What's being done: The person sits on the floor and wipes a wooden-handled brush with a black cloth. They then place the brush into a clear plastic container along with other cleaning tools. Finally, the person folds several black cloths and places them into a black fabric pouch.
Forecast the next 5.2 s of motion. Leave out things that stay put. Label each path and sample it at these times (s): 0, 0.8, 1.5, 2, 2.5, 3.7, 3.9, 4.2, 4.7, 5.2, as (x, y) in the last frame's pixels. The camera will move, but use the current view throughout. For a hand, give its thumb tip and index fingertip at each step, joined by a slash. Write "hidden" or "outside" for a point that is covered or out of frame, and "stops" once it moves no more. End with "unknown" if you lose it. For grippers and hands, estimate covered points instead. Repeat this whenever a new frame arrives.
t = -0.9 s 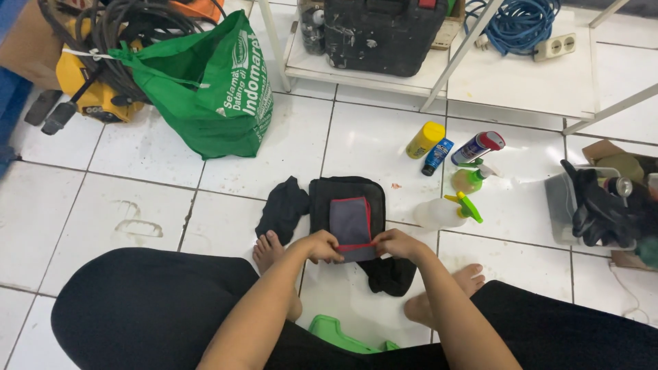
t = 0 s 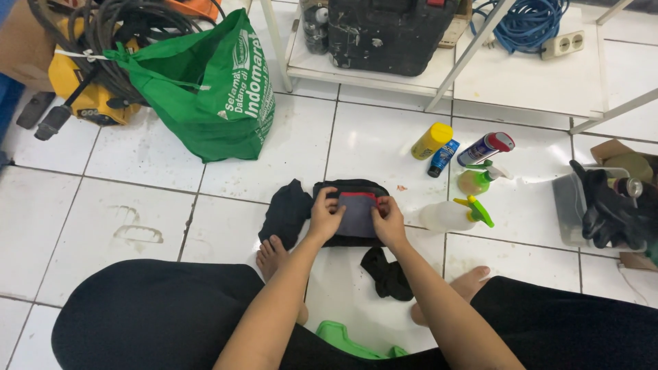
black cloth: (286, 213) (288, 208) (343, 188) (358, 207) (366, 175) (360, 149) (365, 176) (367, 172) (362, 170) (379, 171)
left hand: (344, 208)/(336, 192) (304, 222)/(307, 207) (334, 177)/(326, 177) (341, 184)/(343, 172) (325, 178)/(325, 171) (374, 155)/(366, 152) (353, 152)/(349, 153) (366, 155)/(363, 152) (354, 156)/(372, 147) (358, 181)/(358, 156)
right hand: (373, 208)/(375, 202) (358, 232)/(356, 226) (355, 188)/(352, 171) (384, 203)/(385, 197) (407, 161)/(409, 140) (379, 156)/(392, 137) (394, 150)/(407, 133) (374, 157)/(384, 140) (371, 164)/(381, 136) (401, 156)/(406, 125)

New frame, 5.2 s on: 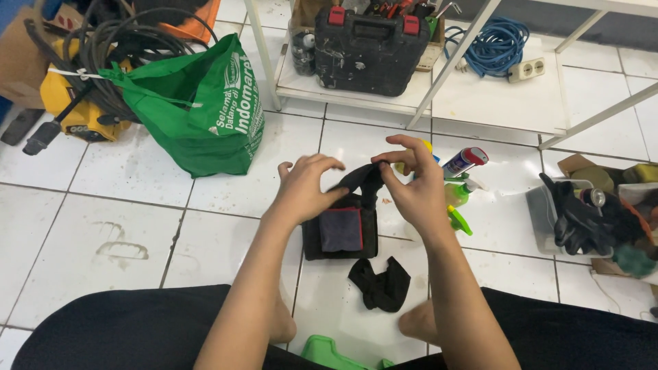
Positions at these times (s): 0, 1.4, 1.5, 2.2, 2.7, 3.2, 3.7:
black cloth: (364, 182) (345, 230) (347, 227) (344, 226) (341, 226) (344, 219) (368, 211)
left hand: (345, 193)/(344, 170) (332, 256)/(325, 253) (330, 228)/(324, 223) (336, 229)/(326, 222) (321, 218)/(317, 220) (331, 223)/(326, 221) (331, 225)/(326, 218)
right hand: (384, 168)/(388, 140) (377, 243)/(370, 235) (373, 223)/(369, 212) (355, 233)/(365, 228) (353, 232)/(365, 209) (349, 238)/(342, 219) (375, 200)/(375, 198)

